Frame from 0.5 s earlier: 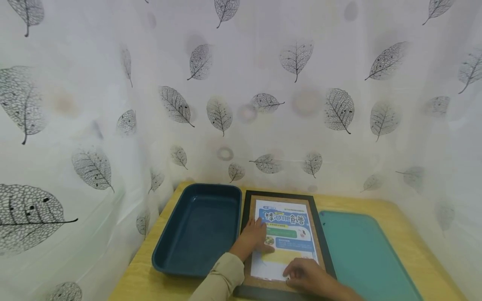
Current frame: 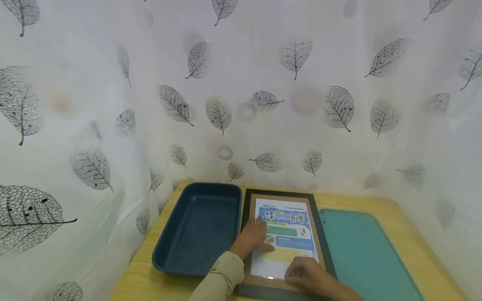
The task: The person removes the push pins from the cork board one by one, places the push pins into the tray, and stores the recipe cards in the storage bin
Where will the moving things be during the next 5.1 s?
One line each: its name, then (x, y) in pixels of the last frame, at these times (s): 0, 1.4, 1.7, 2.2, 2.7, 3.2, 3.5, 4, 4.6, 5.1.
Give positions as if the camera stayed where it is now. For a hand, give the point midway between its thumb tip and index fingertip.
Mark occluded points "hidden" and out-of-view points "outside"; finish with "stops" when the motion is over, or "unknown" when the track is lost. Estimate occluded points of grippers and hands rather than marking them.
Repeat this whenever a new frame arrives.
small push pin: (286, 278) (285, 269) (287, 260) (290, 248) (298, 237) (307, 232) (315, 226) (324, 224) stops
right hand: (286, 280) (285, 272) (287, 264) (291, 252) (298, 242) (307, 234) (314, 229) (326, 227) stops

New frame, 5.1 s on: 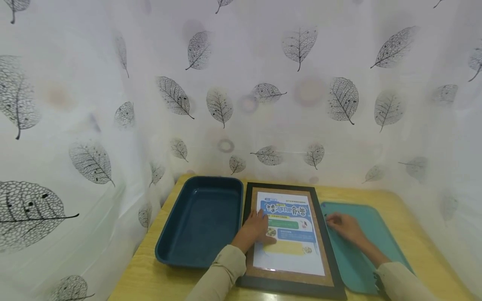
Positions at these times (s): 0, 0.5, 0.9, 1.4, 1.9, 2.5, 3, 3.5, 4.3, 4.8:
printed recipe card: (286, 232) (286, 232) (286, 232) (286, 232) (286, 232) (286, 232) (286, 233) (289, 233) (256, 211) (211, 208)
right hand: (328, 222) (316, 217) (302, 230) stops

